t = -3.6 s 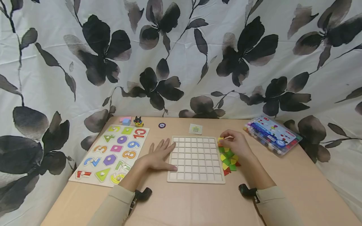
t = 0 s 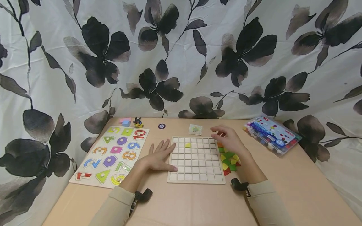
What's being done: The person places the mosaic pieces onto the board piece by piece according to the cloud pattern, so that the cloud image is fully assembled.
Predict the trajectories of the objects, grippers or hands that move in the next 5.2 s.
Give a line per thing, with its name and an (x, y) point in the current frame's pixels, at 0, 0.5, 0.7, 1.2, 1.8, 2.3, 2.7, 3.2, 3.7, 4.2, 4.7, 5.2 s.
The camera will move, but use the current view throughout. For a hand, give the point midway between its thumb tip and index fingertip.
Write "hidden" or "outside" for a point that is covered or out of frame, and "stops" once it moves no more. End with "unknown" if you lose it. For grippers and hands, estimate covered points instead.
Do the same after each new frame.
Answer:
orange square mosaic piece: (220, 144) (220, 144) (220, 144) (220, 144) (213, 133) (201, 135) (196, 140) (195, 144) stops
right hand: (210, 133) (217, 141) (218, 143) (218, 141) (214, 133) (202, 135) (195, 141) (194, 144) (194, 144) (201, 135) (214, 136) (224, 147)

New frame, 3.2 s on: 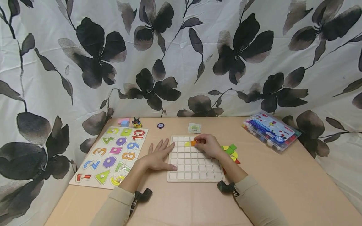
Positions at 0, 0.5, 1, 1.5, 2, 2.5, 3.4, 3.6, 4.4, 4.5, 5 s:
yellow mosaic piece: (226, 148) (226, 148) (226, 148) (226, 148) (226, 148) (225, 147) (209, 136) (205, 137) (200, 143) stops
right hand: (193, 143) (193, 143) (200, 134) (212, 135) (223, 145) (224, 148) (209, 135) (205, 135) (199, 141) (199, 141) (197, 144)

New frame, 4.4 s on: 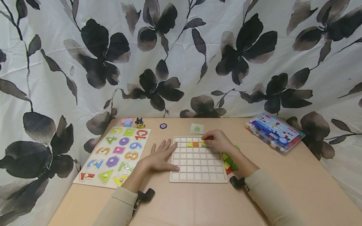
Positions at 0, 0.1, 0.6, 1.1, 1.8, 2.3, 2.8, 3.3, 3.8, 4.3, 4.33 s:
yellow mosaic piece: (225, 156) (225, 156) (225, 156) (225, 156) (225, 156) (224, 156) (224, 156) (224, 156) (216, 148) (200, 144) (199, 143)
right hand: (202, 141) (201, 142) (199, 144) (200, 144) (212, 139) (222, 154) (223, 157) (224, 155) (216, 148) (200, 145) (198, 145)

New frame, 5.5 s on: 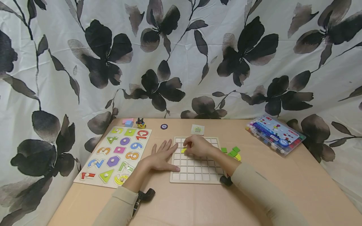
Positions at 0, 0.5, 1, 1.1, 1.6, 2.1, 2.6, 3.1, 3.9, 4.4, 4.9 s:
green square mosaic piece: (224, 150) (224, 150) (224, 150) (224, 150) (223, 150) (224, 149) (219, 142) (206, 140) (191, 146) (190, 150) (190, 150)
right hand: (183, 150) (192, 144) (214, 140) (217, 141) (221, 150) (221, 150) (218, 141) (206, 140) (191, 148) stops

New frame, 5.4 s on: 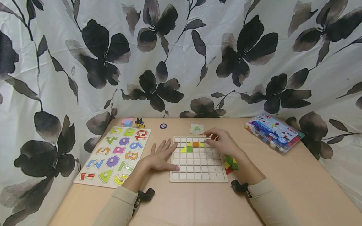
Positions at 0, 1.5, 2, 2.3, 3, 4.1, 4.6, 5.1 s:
green square mosaic piece: hidden (235, 148) (235, 148) (235, 147) (223, 137) (196, 149) stops
right hand: (203, 138) (235, 148) (236, 148) (237, 146) (223, 136) (196, 150) (195, 151) (200, 144)

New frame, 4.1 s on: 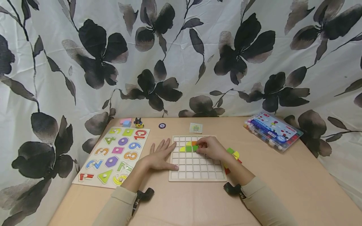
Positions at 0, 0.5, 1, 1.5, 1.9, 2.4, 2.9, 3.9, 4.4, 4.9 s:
green square mosaic piece: (231, 151) (231, 151) (231, 151) (231, 151) (231, 151) (229, 151) (230, 150) (222, 139) (210, 139) (203, 144)
right hand: (195, 149) (194, 150) (199, 143) (211, 138) (223, 138) (229, 149) (230, 151) (222, 138) (211, 139) (203, 145)

